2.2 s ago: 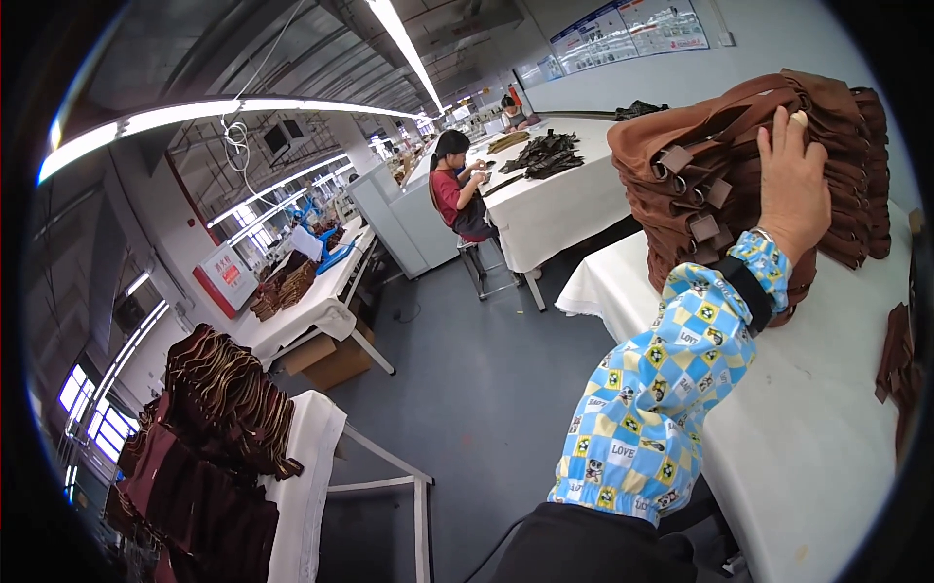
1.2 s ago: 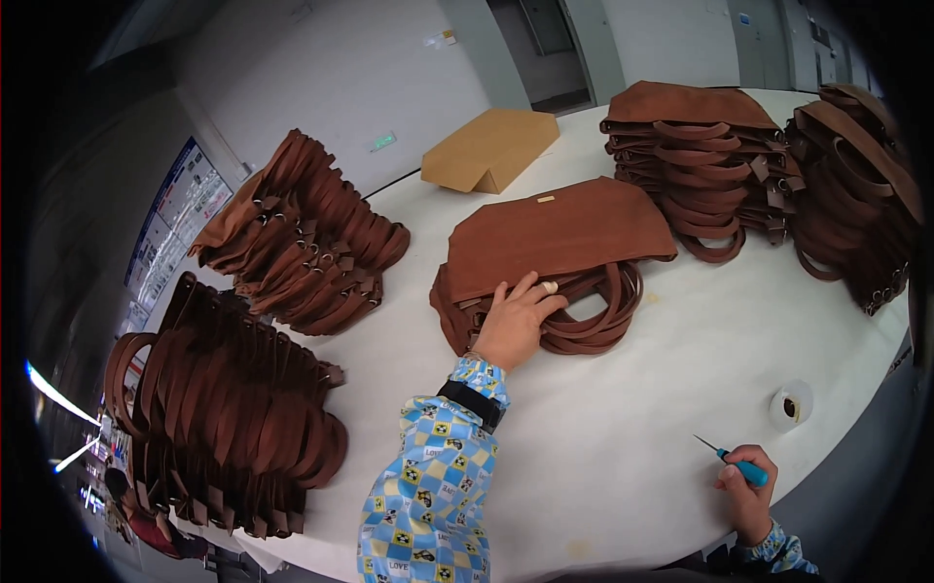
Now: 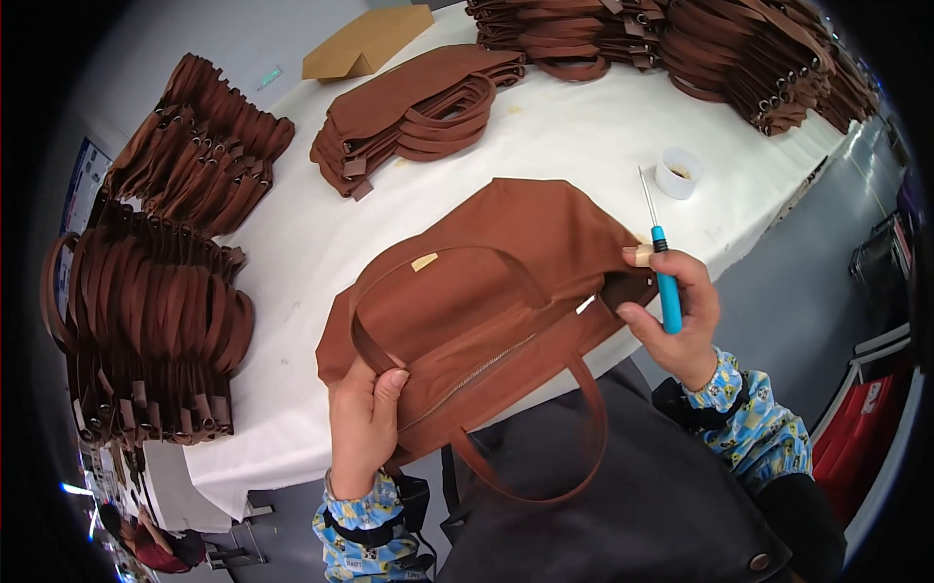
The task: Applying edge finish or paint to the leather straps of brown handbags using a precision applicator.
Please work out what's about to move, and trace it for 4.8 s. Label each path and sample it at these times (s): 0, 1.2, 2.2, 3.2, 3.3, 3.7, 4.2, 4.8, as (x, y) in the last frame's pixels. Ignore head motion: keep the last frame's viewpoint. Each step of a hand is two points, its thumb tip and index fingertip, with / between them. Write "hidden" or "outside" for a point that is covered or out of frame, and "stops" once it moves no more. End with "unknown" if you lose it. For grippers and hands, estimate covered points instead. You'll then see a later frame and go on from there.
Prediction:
brown handbag with gold plate: (489, 313) (475, 269) (550, 213) (547, 210) (544, 212) (529, 221) (495, 236) (475, 243)
blue-handled needle applicator: (663, 262) (619, 251) (725, 183) (711, 179) (712, 180) (739, 186) (651, 250) (630, 261)
left hand: (398, 365)/(396, 364) (522, 353)/(494, 317) (509, 335)/(481, 320) (505, 333)/(478, 309) unknown
right hand: (626, 302)/(655, 254) (591, 281)/(605, 240) (717, 174)/(715, 176) (693, 166)/(698, 175) (694, 166)/(700, 176) (736, 176)/(728, 177) (652, 251)/(643, 246) (615, 265)/(615, 257)

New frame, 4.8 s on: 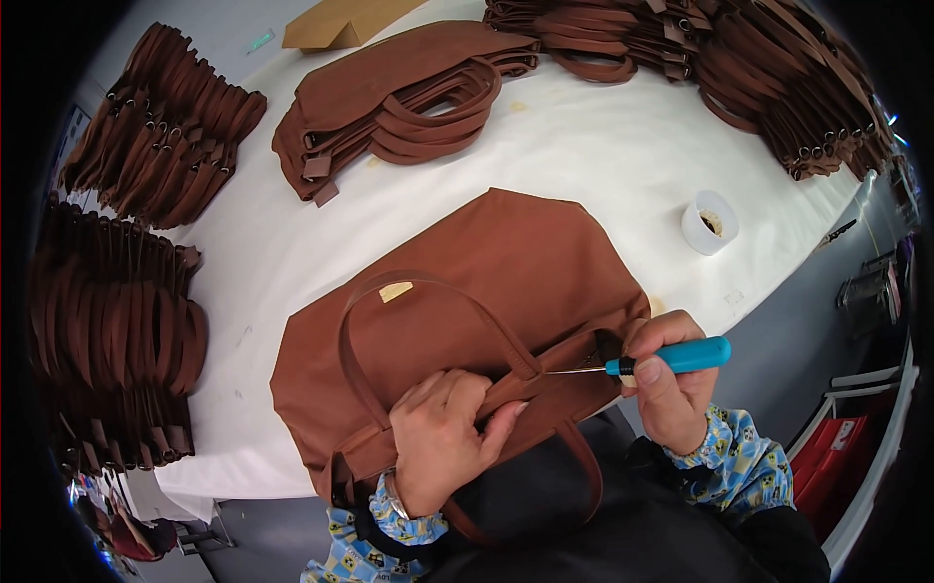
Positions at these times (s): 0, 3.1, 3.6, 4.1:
blue-handled needle applicator: (654, 361) (634, 367) (645, 356) (645, 359)
right hand: (635, 365)/(636, 351) (608, 368)/(616, 360) (631, 348)/(636, 344) (629, 351)/(632, 350)

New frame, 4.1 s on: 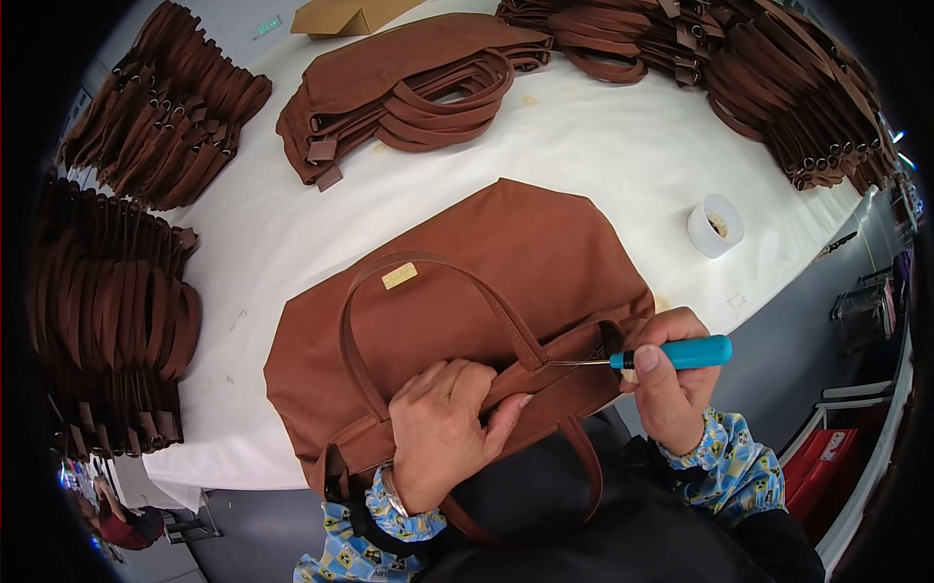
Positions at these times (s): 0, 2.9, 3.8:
right hand: (637, 348)/(640, 347) (619, 366)/(626, 355) (613, 373)/(620, 363)

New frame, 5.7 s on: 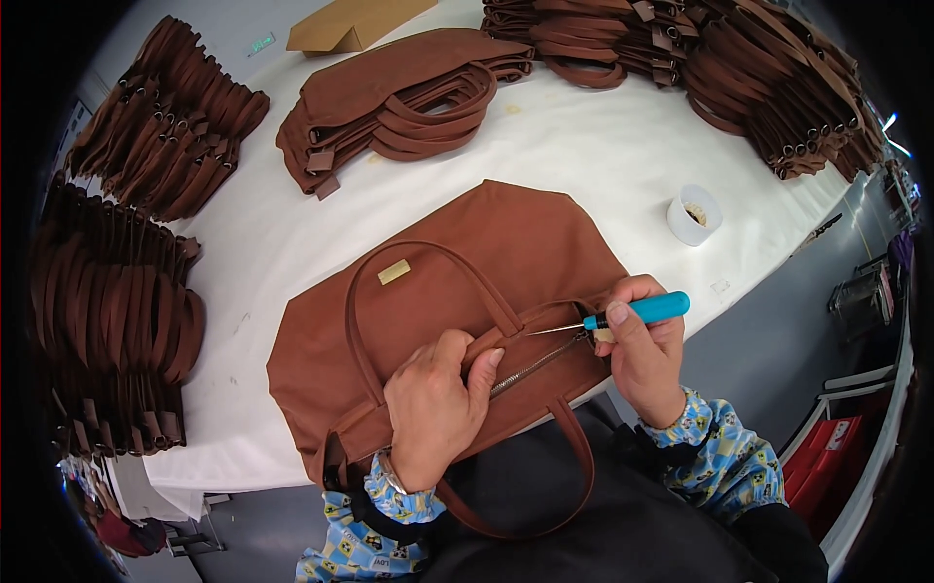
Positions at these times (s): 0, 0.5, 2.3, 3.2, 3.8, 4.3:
blue-handled needle applicator: (619, 316) (619, 319) (612, 359) (605, 360) (630, 333) (636, 333)
right hand: (614, 303)/(613, 304) (612, 303)/(613, 306) (589, 358)/(600, 347) (576, 363)/(593, 348) (622, 332)/(623, 319) (635, 334)/(629, 317)

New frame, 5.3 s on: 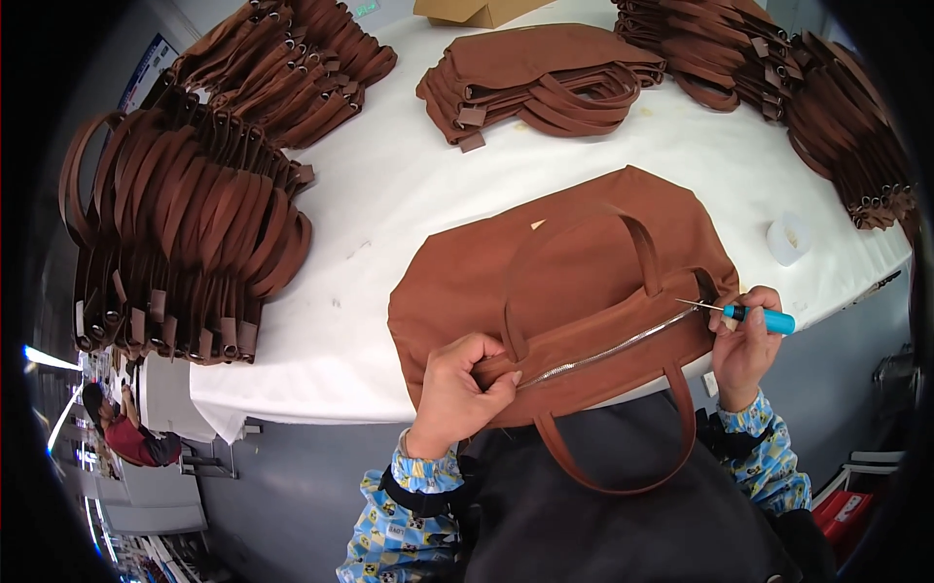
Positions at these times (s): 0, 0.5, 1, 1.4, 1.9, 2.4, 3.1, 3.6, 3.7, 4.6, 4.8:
brown handbag with gold plate: (566, 294) (553, 291) (561, 281) (560, 280) (565, 278) (568, 283) (550, 280) stops
blue-handled needle applicator: (744, 313) (829, 283) (805, 274) (806, 275) (808, 275) (829, 305) (622, 335) (616, 335) stops
left hand: (511, 376)/(500, 362) (464, 365)/(444, 369) (465, 366)/(454, 364) (461, 362)/(453, 360) (466, 362)/(459, 357) (504, 375)/(476, 365) (528, 366)/(511, 354) stops
right hand: (755, 310)/(747, 295) (835, 268)/(830, 269) (801, 253)/(800, 266) (800, 253)/(800, 266) (802, 252)/(801, 266) (842, 292)/(833, 291) (618, 337)/(607, 326) unknown

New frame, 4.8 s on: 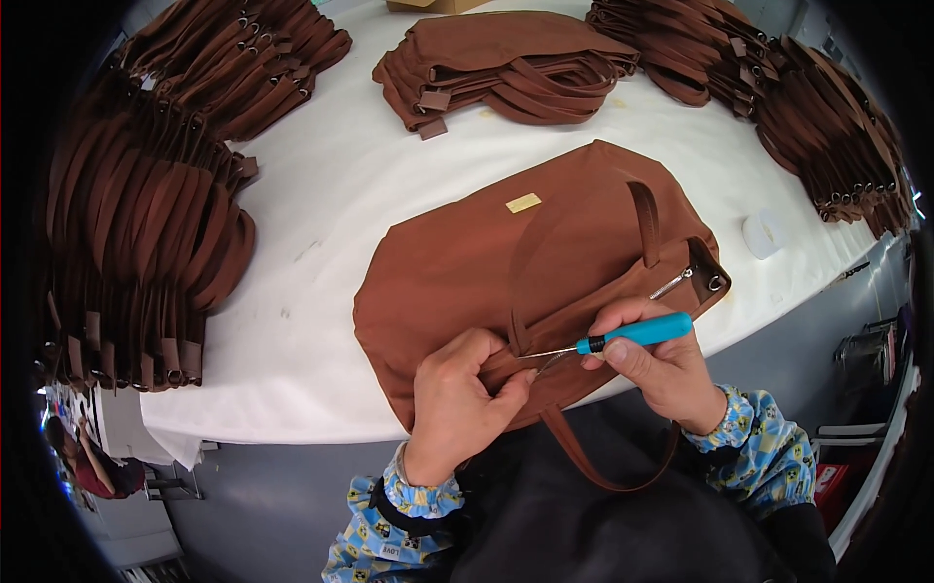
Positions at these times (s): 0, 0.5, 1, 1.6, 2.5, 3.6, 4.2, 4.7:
brown handbag with gold plate: (537, 273) (543, 270) (550, 271) (549, 276) (550, 276) (511, 237) stops
blue-handled needle applicator: (617, 338) (638, 324) (647, 316) (668, 332) (636, 378) (798, 269) (787, 269) (785, 265)
left hand: (525, 372)/(499, 365) (529, 371)/(507, 368) (523, 366)/(500, 365) (502, 336)/(480, 333) (535, 386)/(491, 342) (463, 343)/(444, 320) (443, 355)/(434, 345) (449, 348)/(432, 350)
right hand: (611, 343)/(595, 330) (636, 325)/(620, 316) (652, 311)/(637, 305) (662, 333)/(651, 328) (621, 405)/(616, 377) (798, 257)/(795, 261) (778, 252)/(782, 259) (775, 250)/(780, 257)

